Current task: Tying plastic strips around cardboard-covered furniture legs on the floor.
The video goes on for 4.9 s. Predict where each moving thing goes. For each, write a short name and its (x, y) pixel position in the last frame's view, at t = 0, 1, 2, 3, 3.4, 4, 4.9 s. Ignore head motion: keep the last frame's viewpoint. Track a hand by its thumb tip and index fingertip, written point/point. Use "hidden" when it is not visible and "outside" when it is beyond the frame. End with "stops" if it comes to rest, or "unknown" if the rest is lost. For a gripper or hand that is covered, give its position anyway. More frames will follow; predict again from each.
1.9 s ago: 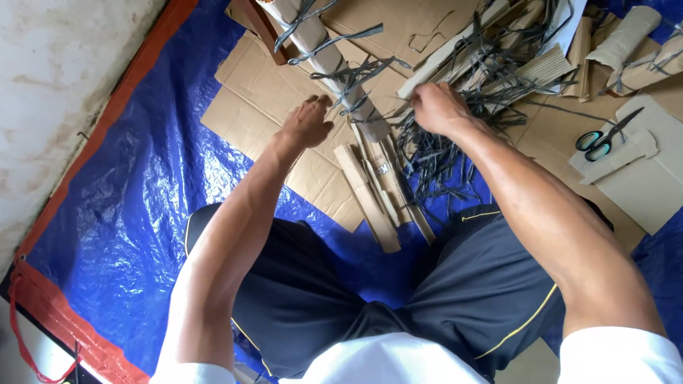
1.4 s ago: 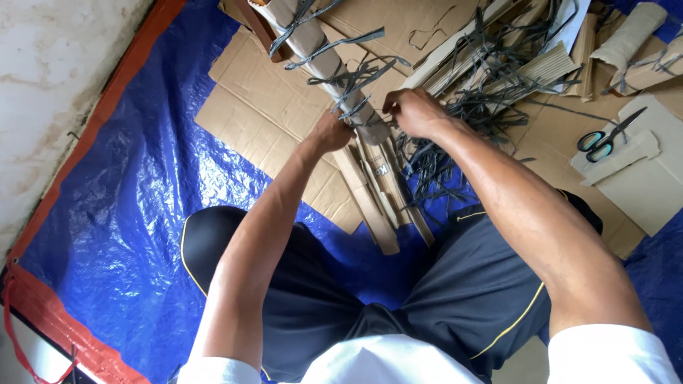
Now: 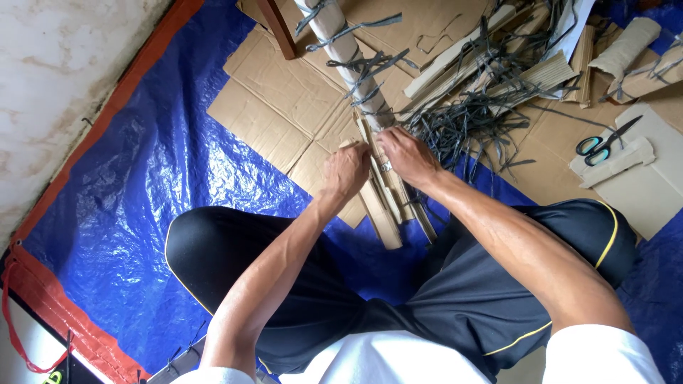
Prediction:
left hand: (366, 154)/(370, 152) (374, 162)/(376, 160) (365, 136)/(370, 131) (376, 142)/(381, 150) (373, 139)/(372, 148) (374, 135)/(376, 136) (374, 138)/(375, 139)
right hand: (385, 143)/(380, 138) (382, 137)/(377, 135) (385, 144)/(374, 146) (384, 141)/(384, 138) (394, 138)/(396, 140) (386, 141)/(390, 138) (383, 134)/(387, 133)

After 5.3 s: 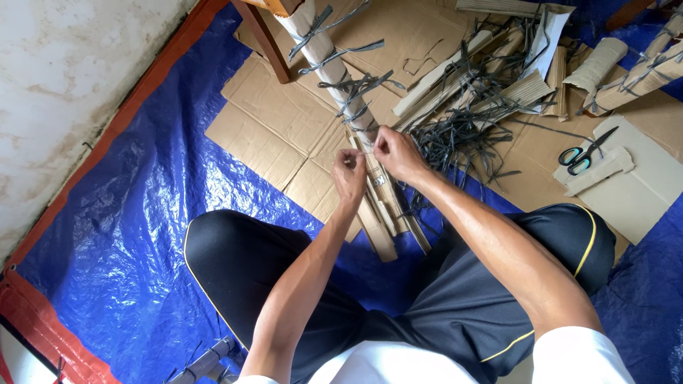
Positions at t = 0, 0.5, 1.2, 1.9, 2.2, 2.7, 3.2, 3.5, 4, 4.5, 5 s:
left hand: (361, 153)/(358, 154) (373, 152)/(368, 146) (359, 147)/(363, 147) (345, 145)/(347, 143) (345, 142)/(348, 140) (370, 147)/(364, 151) (368, 145)/(378, 149) (367, 146)/(374, 151) (367, 151)/(368, 154) (369, 151)/(365, 152) (367, 148)/(365, 148)
right hand: (376, 151)/(377, 148) (384, 146)/(378, 139) (386, 139)/(389, 143) (396, 145)/(398, 138) (387, 144)/(388, 147) (388, 142)/(387, 148) (376, 163)/(368, 169) (380, 158)/(374, 160) (378, 150)/(373, 152) (375, 147)/(372, 152) (386, 142)/(379, 148)

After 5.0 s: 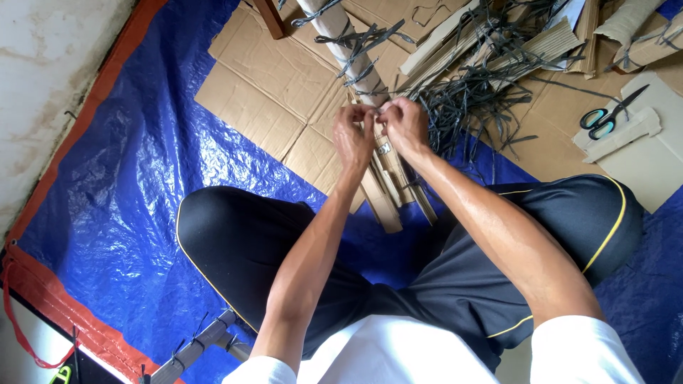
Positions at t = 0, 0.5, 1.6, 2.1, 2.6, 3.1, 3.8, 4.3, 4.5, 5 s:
thin dark plastic tie strip: (377, 110) (376, 110) (387, 96) stops
stack of folded cardboard strips: (385, 174) (385, 174) (373, 147) (382, 131) (386, 125) (358, 133) (335, 138) stops
tangled pile of dark plastic strips: (461, 101) (461, 101) (461, 101) (461, 101) (461, 101) (470, 85) (449, 98) (446, 123) (441, 133) (422, 142)
left hand: (371, 113)/(369, 113) (361, 109)/(357, 109) (362, 164)/(345, 158) (372, 160)/(360, 155) (391, 156)/(371, 133) (377, 182)/(378, 142) (402, 160)/(390, 145) (412, 160)/(415, 142) (405, 178)/(410, 174) (364, 182)/(367, 167)
right hand: (392, 105)/(384, 112) (397, 103)/(391, 108) (396, 164)/(408, 156) (391, 162)/(401, 157) (398, 156)/(405, 145) (452, 133)/(489, 143) (441, 142)/(447, 143) (431, 147)/(435, 143) (454, 152)/(469, 145) (450, 132)/(456, 127)

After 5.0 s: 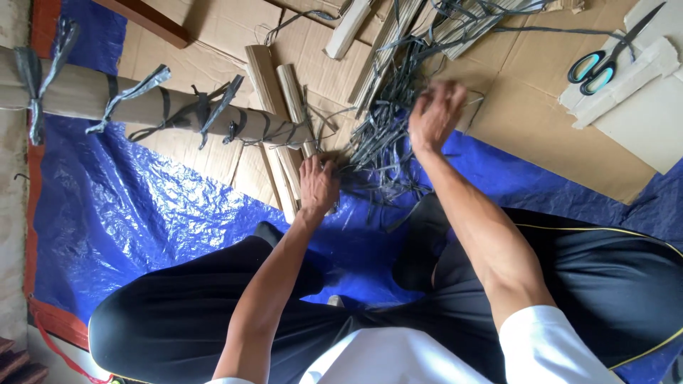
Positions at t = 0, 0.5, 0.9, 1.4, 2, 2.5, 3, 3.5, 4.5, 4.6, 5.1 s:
tangled pile of dark plastic strips: (379, 144) (379, 147) (385, 145) (374, 169) (374, 169) (374, 169) (374, 169) (401, 137) (383, 154) (394, 190) (394, 190)
bundle of thin black plastic strips: hidden (412, 55) (414, 42) (418, 49) (313, 199) (159, 286) (194, 174) (189, 149) (183, 145) stops
bunch of wide grey plastic strips: hidden hidden hidden hidden hidden hidden hidden hidden (405, 16) (398, 17) (337, 53)
left hand: (336, 177)/(335, 159) (345, 184)/(340, 161) (347, 176)/(343, 156) (350, 173)/(341, 144) (349, 78)/(348, 60) (253, 144)/(259, 123) (217, 131)/(219, 135) (186, 112)/(178, 115) (343, 149)/(343, 151) (345, 144)/(341, 145) (306, 66)/(318, 23)
right hand: (426, 95)/(433, 87) (404, 64)/(418, 63) (410, 56)/(417, 50) (429, 51)/(438, 30) (352, 137)/(349, 106) (275, 154)/(274, 145) (401, 99)/(401, 98) (370, 152)/(368, 144) (403, 34)/outside (408, 23)/(432, 11) (354, 66)/(354, 52)

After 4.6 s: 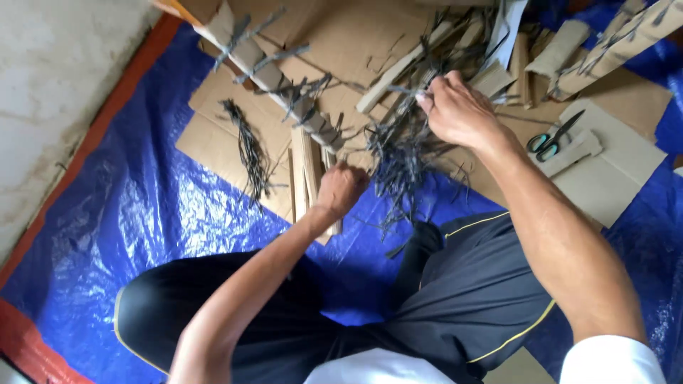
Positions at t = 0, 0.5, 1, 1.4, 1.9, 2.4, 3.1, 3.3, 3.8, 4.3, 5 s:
bunch of wide grey plastic strips: (418, 94) (396, 81) (371, 84) (375, 88) (410, 103) (437, 98) (481, 124) (482, 125) (458, 83) (404, 74) (454, 57)
left hand: (365, 179)/(361, 180) (383, 79)/(387, 71) (370, 78)/(377, 69) (376, 92)/(378, 91) (378, 92)/(383, 83) (405, 153)/(409, 147) (398, 152)/(402, 143) (396, 167)/(399, 152) (409, 102)/(416, 94) (373, 89)/(374, 80) (352, 85)/(346, 79)
right hand: (424, 95)/(437, 96) (404, 87)/(404, 82) (387, 121)/(382, 130) (372, 87)/(371, 75) (423, 75)/(406, 86) (451, 58)/(440, 62) (516, 41)/(510, 81) (522, 44)/(500, 71) (480, 37)/(465, 62) (390, 77)/(404, 83) (440, 34)/(424, 36)

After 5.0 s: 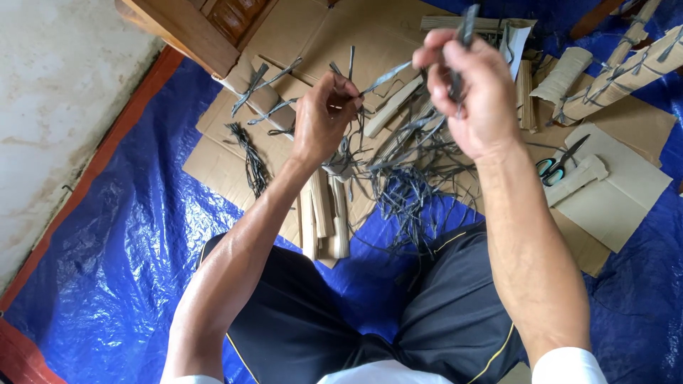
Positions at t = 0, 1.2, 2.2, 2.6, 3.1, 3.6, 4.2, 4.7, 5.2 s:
bunch of wide grey plastic strips: (454, 73) (396, 84) (383, 99) (425, 80) (421, 76) (418, 83) (405, 91) (447, 121) (444, 92)
left hand: (357, 100)/(352, 94) (360, 80)/(364, 66) (379, 117)/(381, 114) (383, 101)/(387, 89) (380, 94)/(366, 67) (393, 112)/(395, 107) (389, 105)/(391, 113) (436, 150)/(434, 136) (429, 154)/(428, 92)
right hand: (441, 51)/(426, 53) (394, 86)/(391, 101) (365, 106)/(377, 107) (417, 75)/(413, 82) (413, 72)/(400, 78) (410, 71)/(405, 82) (389, 83)/(390, 96) (479, 68)/(458, 88) (449, 89)/(429, 109)

